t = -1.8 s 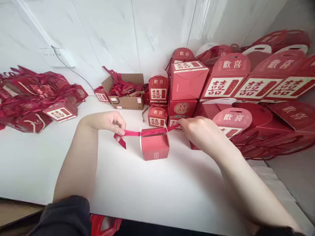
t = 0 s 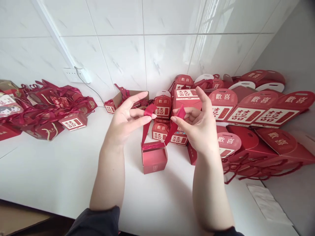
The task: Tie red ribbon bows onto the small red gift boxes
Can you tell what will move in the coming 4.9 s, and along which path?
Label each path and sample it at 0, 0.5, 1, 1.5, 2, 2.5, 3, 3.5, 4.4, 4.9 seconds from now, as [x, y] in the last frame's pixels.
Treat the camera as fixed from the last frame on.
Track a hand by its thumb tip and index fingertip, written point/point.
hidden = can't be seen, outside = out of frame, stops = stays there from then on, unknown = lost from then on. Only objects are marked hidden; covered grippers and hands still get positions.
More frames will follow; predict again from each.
small red gift box: [155, 159] [153, 144] [152, 140] [152, 141] [153, 142] [153, 143] [153, 146] [163, 154] [166, 144] [166, 146]
red satin ribbon: [157, 134] [164, 118] [161, 118] [158, 118] [158, 122] [159, 122] [164, 120] [172, 121] [178, 116] [179, 115]
left hand: [152, 117]/[147, 98] [161, 123]/[158, 108] [161, 120]/[156, 124] [159, 116]/[152, 120] [161, 116]/[157, 120] [160, 118]/[156, 121] [159, 139]/[163, 131] [159, 162]/[172, 149] [163, 150]/[165, 144] unknown
right hand: [177, 116]/[192, 87] [175, 109]/[182, 98] [165, 113]/[165, 112] [163, 113]/[162, 112] [168, 112]/[165, 118] [164, 115]/[165, 122] [172, 112]/[171, 121] [186, 106]/[185, 116] [191, 102]/[191, 114] [191, 101]/[191, 114]

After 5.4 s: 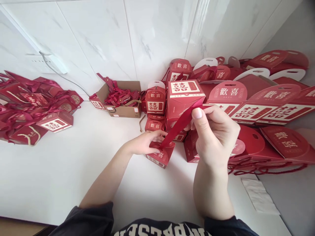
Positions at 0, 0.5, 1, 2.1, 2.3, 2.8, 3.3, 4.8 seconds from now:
small red gift box: [161, 153] [162, 155] [163, 154] [160, 165] [160, 165] [160, 165] [159, 164] [155, 170]
red satin ribbon: [179, 126] [160, 124] [161, 127] [157, 136] [157, 135] [157, 143] [163, 149] [146, 172]
left hand: [161, 155]/[170, 139] [164, 156]/[164, 142] [164, 151]/[164, 150] [164, 161]/[162, 160] [164, 161]/[161, 161] [164, 162]/[164, 160] [163, 156]/[165, 158] [157, 167]/[146, 169]
right hand: [194, 109]/[191, 125] [161, 103]/[166, 118] [166, 106]/[169, 122] [168, 154]/[164, 152] [163, 153]/[160, 148] [164, 149]/[163, 142] [169, 156]/[168, 148] [157, 162]/[161, 162]

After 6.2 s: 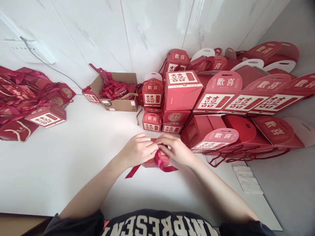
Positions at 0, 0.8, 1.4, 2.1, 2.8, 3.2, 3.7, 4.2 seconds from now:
red satin ribbon: [158, 162] [158, 163] [158, 161] [157, 156] [159, 151] [167, 148] [156, 150] [158, 149]
left hand: [155, 147]/[152, 152] [153, 149]/[151, 155] [152, 150]/[151, 155] [152, 151]/[152, 154] [152, 151]/[153, 155] [151, 151]/[154, 152] [147, 148]/[149, 149] [147, 150]/[152, 150]
right hand: [160, 146]/[155, 147] [161, 149]/[156, 147] [163, 148]/[157, 145] [164, 148]/[157, 143] [173, 139]/[167, 137] [188, 138]/[180, 129] [159, 154]/[161, 149] [159, 142]/[159, 145]

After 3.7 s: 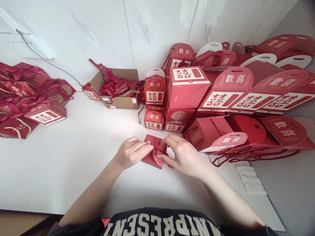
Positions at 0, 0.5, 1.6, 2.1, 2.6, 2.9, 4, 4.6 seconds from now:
small red gift box: [154, 151] [155, 152] [154, 151] [154, 151] [151, 155] [151, 159] [153, 154] [152, 154]
red satin ribbon: [158, 149] [160, 149] [156, 147] [154, 149] [150, 150] [148, 154] [151, 152] [151, 151]
left hand: [149, 147]/[152, 148] [149, 149]/[154, 149] [152, 149]/[144, 155] [147, 149]/[142, 154] [144, 142]/[138, 149] [150, 160]/[137, 160] [146, 151]/[136, 157] [144, 151]/[134, 158]
right hand: [162, 153]/[163, 148] [162, 141]/[161, 144] [164, 139]/[162, 138] [164, 140]/[165, 142] [164, 153]/[159, 149] [164, 153]/[159, 150] [163, 150]/[163, 149] [160, 149]/[163, 146]

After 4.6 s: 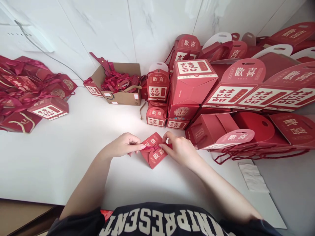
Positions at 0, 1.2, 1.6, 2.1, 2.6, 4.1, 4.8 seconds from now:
left hand: [146, 147]/[136, 154] [142, 148]/[138, 153] [141, 158]/[142, 159] [154, 144]/[153, 148] [154, 148]/[153, 145] [153, 142]/[147, 144] [154, 149]/[150, 146]
right hand: [162, 145]/[165, 143] [164, 142]/[173, 146] [164, 142]/[171, 147] [164, 142]/[171, 148] [163, 147]/[162, 151] [156, 145]/[156, 145] [158, 150]/[154, 149]

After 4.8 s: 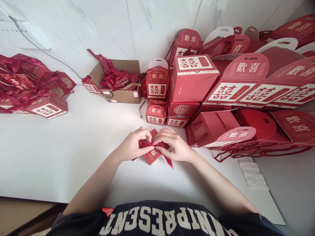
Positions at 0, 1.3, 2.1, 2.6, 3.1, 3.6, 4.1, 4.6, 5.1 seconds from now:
red satin ribbon: [154, 146] [157, 153] [157, 151] [155, 148] [155, 150] [153, 149] [152, 151] [146, 157] [149, 154]
left hand: [153, 147]/[149, 144] [149, 145]/[151, 149] [149, 144]/[150, 149] [145, 148]/[142, 148] [146, 148]/[145, 150] [140, 151]/[139, 154] [147, 153]/[153, 145] [141, 151]/[145, 146] [140, 144]/[142, 143]
right hand: [157, 148]/[154, 147] [158, 143]/[154, 143] [159, 139]/[157, 140] [155, 144]/[156, 144] [157, 145]/[158, 146] [162, 140]/[165, 144] [162, 137]/[161, 134] [147, 157]/[143, 151] [149, 163]/[150, 157]

